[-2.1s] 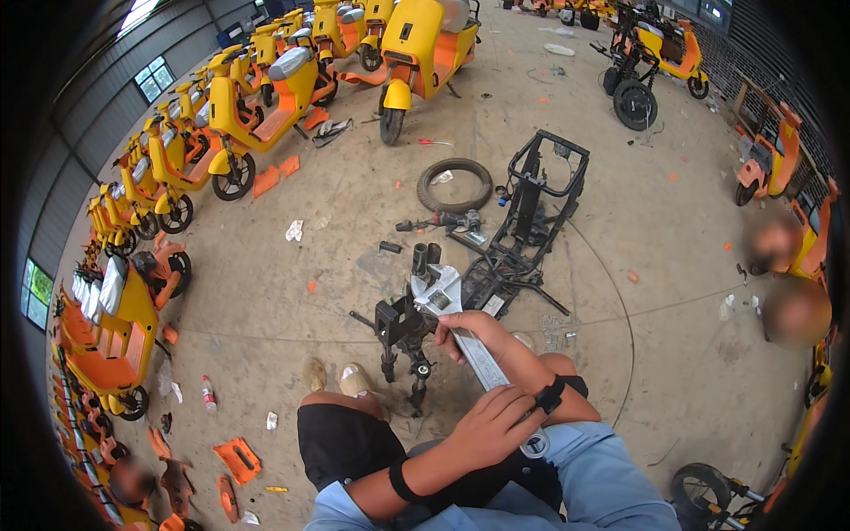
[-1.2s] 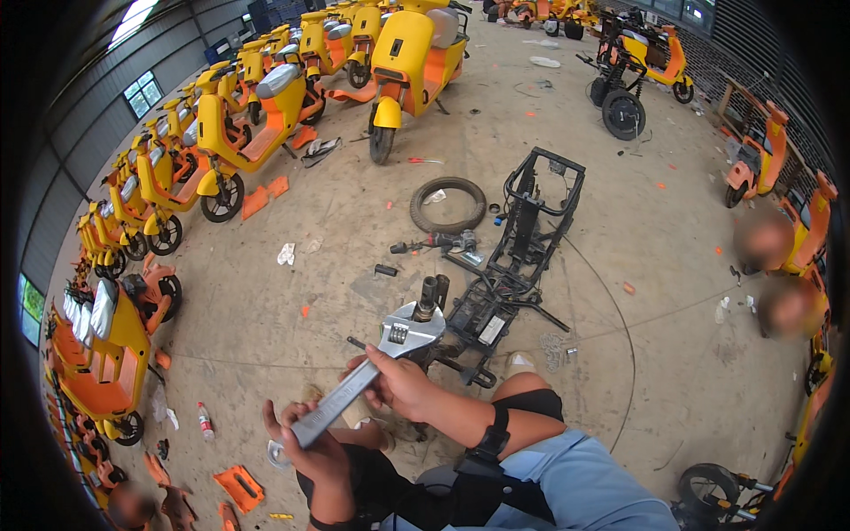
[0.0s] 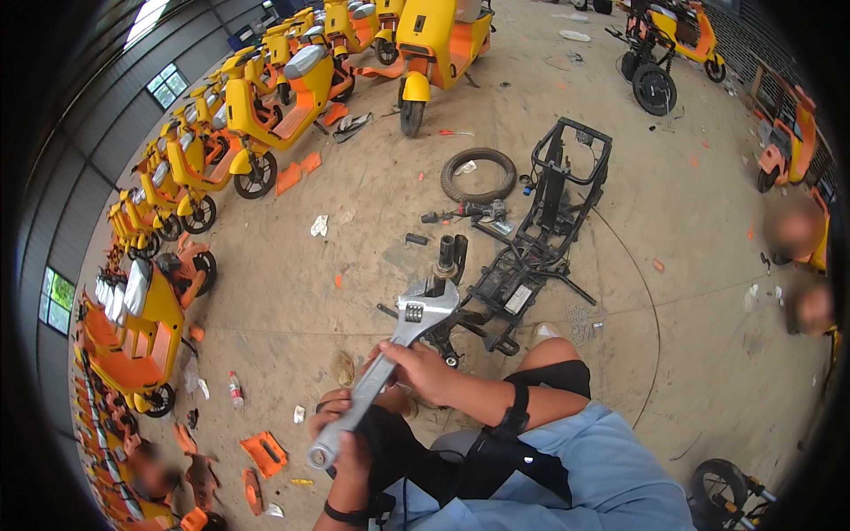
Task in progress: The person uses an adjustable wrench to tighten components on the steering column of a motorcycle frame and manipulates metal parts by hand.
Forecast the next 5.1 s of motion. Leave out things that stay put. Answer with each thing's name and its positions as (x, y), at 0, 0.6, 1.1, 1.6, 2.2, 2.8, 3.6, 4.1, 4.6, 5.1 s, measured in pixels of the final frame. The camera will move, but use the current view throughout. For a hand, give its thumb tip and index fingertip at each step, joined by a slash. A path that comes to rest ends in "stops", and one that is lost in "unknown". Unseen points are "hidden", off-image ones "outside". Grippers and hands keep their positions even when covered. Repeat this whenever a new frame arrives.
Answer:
large silver adjustable wrench: (381, 369) (463, 363) (467, 356) (399, 350) (371, 289) (338, 347) (471, 376) (475, 363) (488, 353) (417, 355)
left hand: (350, 433)/(338, 415) (495, 429)/(490, 427) (503, 417)/(496, 413) (365, 429)/(344, 380) (279, 290)/(288, 287) (246, 386)/(257, 384) (499, 479)/(511, 467) (510, 468)/(529, 457) (527, 459)/(554, 436) (411, 455)/(375, 420)
right hand: (385, 346)/(372, 357) (449, 332)/(442, 348) (451, 322)/(445, 339) (406, 331)/(391, 333) (354, 291)/(355, 274) (335, 355)/(320, 338) (461, 328)/(443, 362) (461, 318)/(448, 350) (467, 323)/(464, 348) (421, 315)/(409, 339)

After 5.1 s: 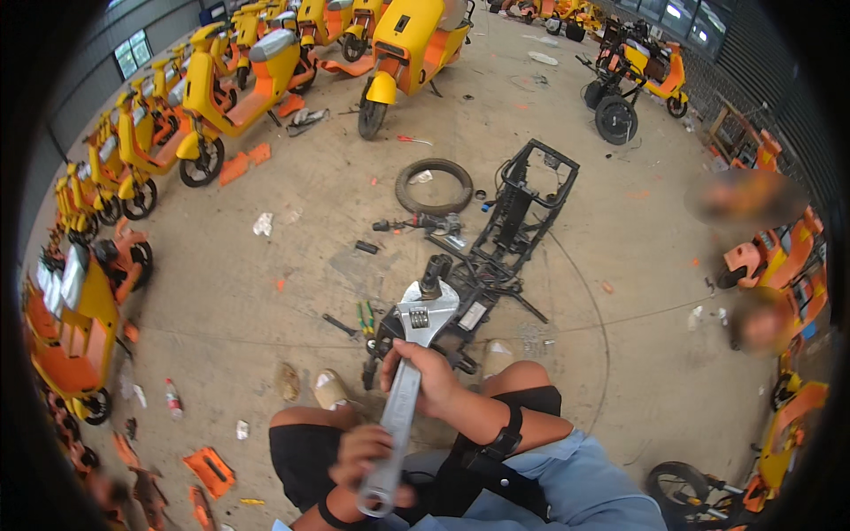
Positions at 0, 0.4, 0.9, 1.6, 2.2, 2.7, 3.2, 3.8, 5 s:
large silver adjustable wrench: (405, 385) (321, 299) (289, 363) (443, 402) (447, 383) (432, 375) (353, 354) (295, 339) (471, 406)
left hand: (413, 492)/(374, 462) (242, 301)/(247, 297) (221, 414)/(213, 384) (468, 467)/(476, 460) (478, 445)/(487, 444) (468, 437)/(476, 424) (306, 410)/(287, 363) (205, 364)/(217, 352) (517, 476)/(533, 468)
right hand: (401, 339)/(388, 365) (331, 283)/(316, 290) (291, 348)/(277, 358) (425, 377)/(415, 392) (417, 353)/(399, 362) (403, 338)/(387, 348) (355, 323)/(339, 331) (294, 331)/(284, 326) (441, 369)/(437, 389)

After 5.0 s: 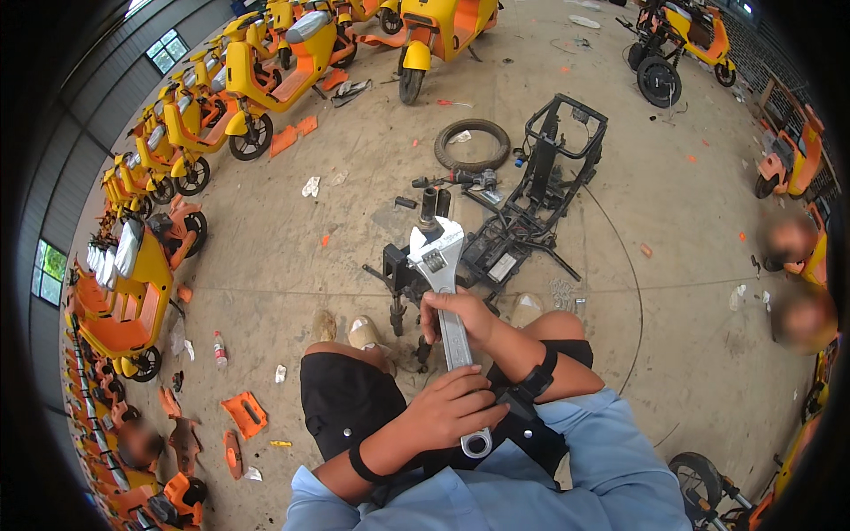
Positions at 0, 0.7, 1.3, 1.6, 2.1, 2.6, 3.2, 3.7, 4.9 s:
large silver adjustable wrench: (453, 331) (455, 309) (461, 304) (449, 303) (353, 277) (322, 278) (372, 333) (443, 325) (383, 306)
left hand: (493, 415)/(507, 407) (494, 391)/(512, 377) (500, 381)/(517, 367) (482, 383)/(499, 364) (288, 308)/(288, 283) (242, 291)/(253, 282) (358, 401)/(338, 365) (469, 391)/(478, 386) (379, 366)/(323, 319)
right hand: (431, 293)/(427, 313) (434, 273)/(431, 295) (437, 265)/(430, 282) (431, 263)/(424, 281) (367, 248)/(356, 256) (322, 261)/(313, 263) (370, 316)/(363, 319) (425, 302)/(421, 307) (385, 266)/(376, 286)

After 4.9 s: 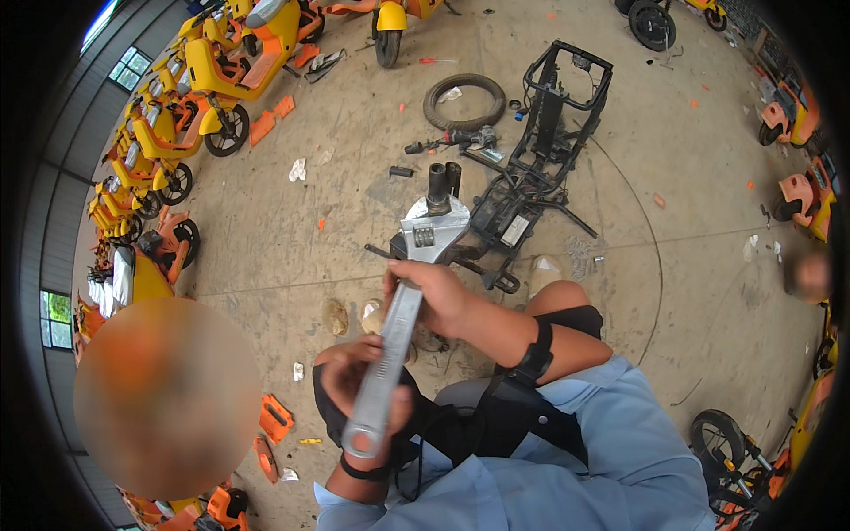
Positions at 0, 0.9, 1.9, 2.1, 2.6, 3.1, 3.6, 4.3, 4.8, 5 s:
large silver adjustable wrench: (402, 316) (323, 255) (484, 314) (493, 312) (516, 280) (441, 316) (339, 251) (344, 313) (462, 329) (475, 323)
left hand: (411, 392)/(336, 349) (261, 280)/(266, 264) (523, 385)/(531, 383) (537, 380)/(544, 376) (580, 365)/(598, 345) (477, 415)/(429, 399) (250, 274)/(260, 258) (290, 398)/(283, 383) (502, 411)/(489, 413) (522, 397)/(514, 401)
right hand: (396, 262)/(388, 288) (319, 241)/(309, 251) (449, 268)/(457, 292) (453, 266)/(465, 289) (472, 248)/(477, 274) (419, 266)/(411, 292) (347, 221)/(332, 236) (333, 290)/(328, 310) (436, 289)/(427, 310) (443, 282)/(435, 303)

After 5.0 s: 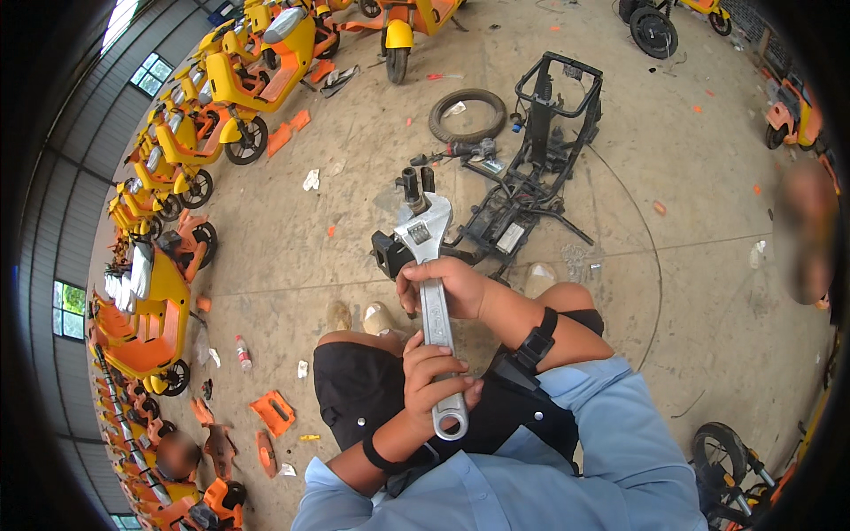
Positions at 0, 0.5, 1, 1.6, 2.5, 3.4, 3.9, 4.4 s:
large silver adjustable wrench: (434, 307) (446, 297) (411, 302) (337, 230) (375, 321) (429, 299) (360, 290) (333, 230)
left hand: (478, 380)/(465, 380) (502, 364)/(491, 362) (445, 380)/(394, 357) (262, 262)/(273, 245) (383, 376)/(360, 350) (456, 343)/(440, 334) (332, 341)/(319, 305) (265, 244)/(279, 234)
right hand: (410, 270)/(403, 289) (417, 263)/(412, 281) (397, 264)/(389, 282) (335, 215)/(326, 218) (371, 293)/(358, 300) (412, 271)/(398, 281) (359, 269)/(344, 272) (327, 219)/(322, 217)

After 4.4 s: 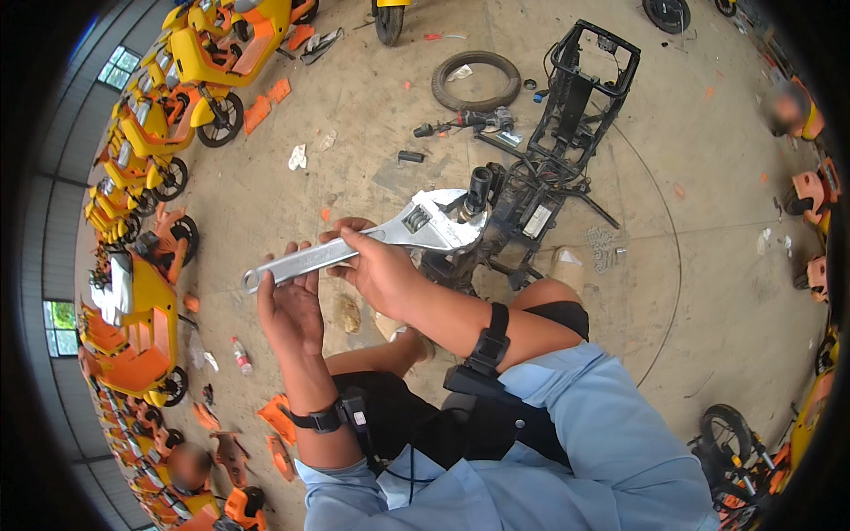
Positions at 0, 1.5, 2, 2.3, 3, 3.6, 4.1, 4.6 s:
large silver adjustable wrench: (356, 244) (502, 354) (515, 338) (492, 340) (364, 236) (361, 339) (502, 359) (500, 347)
left hand: (264, 274)/(279, 253) (535, 424)/(512, 406) (552, 406)/(539, 384) (525, 409)/(480, 388) (282, 298)/(292, 265) (310, 405)/(300, 368) (524, 417)/(510, 408) (524, 401)/(517, 398)
right hand: (348, 232)/(339, 228) (472, 303)/(473, 334) (475, 287)/(476, 318) (461, 289)/(455, 319) (351, 220)/(339, 216) (342, 344)/(332, 345) (490, 337)/(473, 342) (481, 322)/(465, 327)

